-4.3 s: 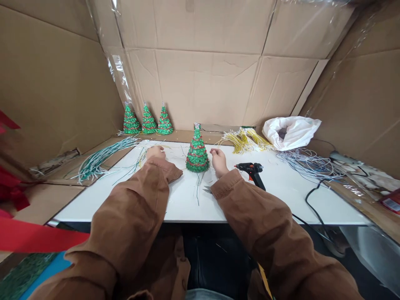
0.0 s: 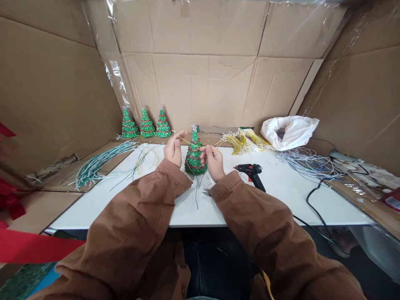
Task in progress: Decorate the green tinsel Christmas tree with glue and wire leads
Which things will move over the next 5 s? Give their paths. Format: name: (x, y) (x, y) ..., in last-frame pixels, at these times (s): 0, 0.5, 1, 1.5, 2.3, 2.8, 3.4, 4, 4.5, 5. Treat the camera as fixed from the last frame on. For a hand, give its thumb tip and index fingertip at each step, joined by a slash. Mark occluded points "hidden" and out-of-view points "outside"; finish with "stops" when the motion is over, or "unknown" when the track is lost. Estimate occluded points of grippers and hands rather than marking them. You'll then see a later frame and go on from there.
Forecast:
red thread snips: (207, 193) (207, 193) (207, 193) (207, 193) (210, 183) (203, 150) (205, 157) (206, 158) (216, 156) (202, 151)
yellow wire lead: (191, 144) (181, 155) (185, 154) (182, 166) (183, 151) (193, 154) (195, 159) (195, 159) (195, 155) (194, 156)
left hand: (178, 140)/(186, 134) (165, 129)/(172, 142) (175, 136)/(178, 138) (177, 136)/(178, 139) (182, 140)/(180, 146) (198, 151)/(194, 157) (199, 157)/(194, 162) (199, 158)/(195, 162) (198, 153)/(194, 158) (201, 155)/(197, 159)
right hand: (207, 145)/(201, 152) (209, 144)/(210, 147) (185, 161)/(188, 171) (208, 144)/(208, 155) (201, 184)/(207, 180) (203, 153)/(205, 158) (198, 160)/(202, 163) (197, 160)/(203, 165) (216, 158)/(216, 159) (199, 154)/(203, 163)

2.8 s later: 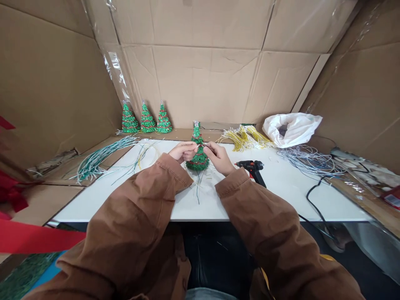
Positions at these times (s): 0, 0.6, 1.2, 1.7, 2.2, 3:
red thread snips: (204, 145) (207, 153) (207, 153) (217, 152) (203, 147) (214, 164)
yellow wire lead: (194, 150) (196, 155) (196, 155) (196, 150) (195, 151) (213, 144)
left hand: (199, 147)/(195, 152) (200, 153)/(195, 158) (200, 154)/(196, 158) (199, 148)/(195, 153) (202, 150)/(198, 155) (206, 154)/(204, 162)
right hand: (204, 148)/(206, 154) (199, 155)/(203, 159) (198, 156)/(204, 161) (217, 154)/(217, 155) (200, 150)/(204, 159) (224, 137)/(220, 143)

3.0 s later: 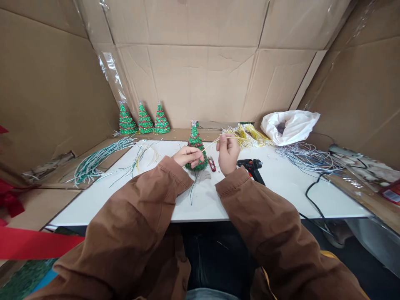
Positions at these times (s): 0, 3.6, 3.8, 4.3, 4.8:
green tinsel Christmas tree: (196, 146) (189, 154) (189, 154) (186, 152) (191, 155)
yellow wire lead: (211, 143) (201, 177) (200, 177) (189, 173) (199, 181)
left hand: (204, 154)/(202, 162) (187, 141)/(194, 144) (188, 141)/(195, 143) (181, 138)/(188, 141) unknown
right hand: (222, 137)/(218, 143) (191, 157)/(192, 162) (192, 158)/(191, 163) (190, 182)/(193, 184) (207, 146)/(208, 153)

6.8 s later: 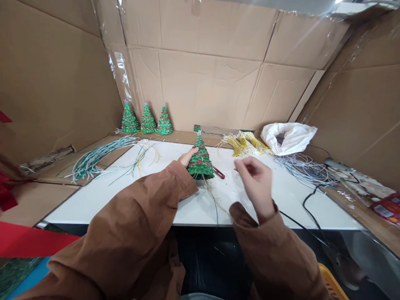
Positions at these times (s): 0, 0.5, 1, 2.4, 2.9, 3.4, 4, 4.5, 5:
black hot glue gun: (253, 173) (252, 173) (235, 169) (233, 169) (233, 169) (233, 170) (247, 167) (259, 170) (249, 170)
right hand: (239, 159)/(241, 169) (244, 181)/(249, 184) (225, 173)/(228, 176) (229, 176)/(230, 178) (230, 176)/(231, 180) (232, 178)/(233, 182) (239, 171)/(242, 175) (254, 174)/(258, 176) (215, 182)/(213, 184)

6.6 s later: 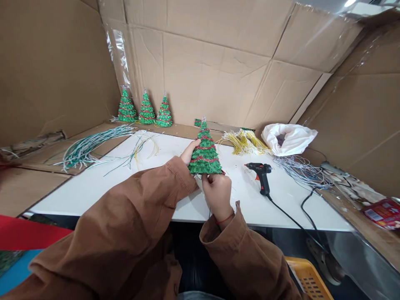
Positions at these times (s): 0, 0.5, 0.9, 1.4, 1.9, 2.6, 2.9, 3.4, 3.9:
green tinsel Christmas tree: hidden (201, 151) (199, 150) (202, 153) (202, 155) (204, 159) (204, 160) stops
yellow wire lead: hidden (215, 194) (213, 188) (215, 195) (216, 197) (217, 199) (217, 200) stops
translucent white glue stick: hidden hidden hidden hidden (244, 134) (222, 137) stops
right hand: (206, 173)/(205, 186) (240, 172)/(236, 175) (212, 168)/(211, 165) (213, 159)/(210, 156) (229, 139)/(227, 134) (207, 155)/(204, 157) (205, 158)/(203, 159) (206, 157)/(204, 162) (207, 158)/(204, 162)

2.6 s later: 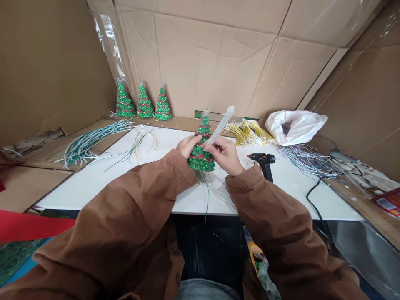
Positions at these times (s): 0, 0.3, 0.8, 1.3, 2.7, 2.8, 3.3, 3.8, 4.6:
translucent white glue stick: (220, 127) (215, 131) (217, 128) (217, 129) (218, 132) (217, 135) (215, 131) (217, 130) (217, 122)
right hand: (204, 146)/(202, 149) (202, 150)/(201, 151) (203, 149)/(202, 154) (204, 150)/(202, 155) (203, 150)/(202, 153) (203, 151)/(202, 154) (203, 151)/(202, 155) (203, 150)/(204, 157) (207, 135)/(206, 143)

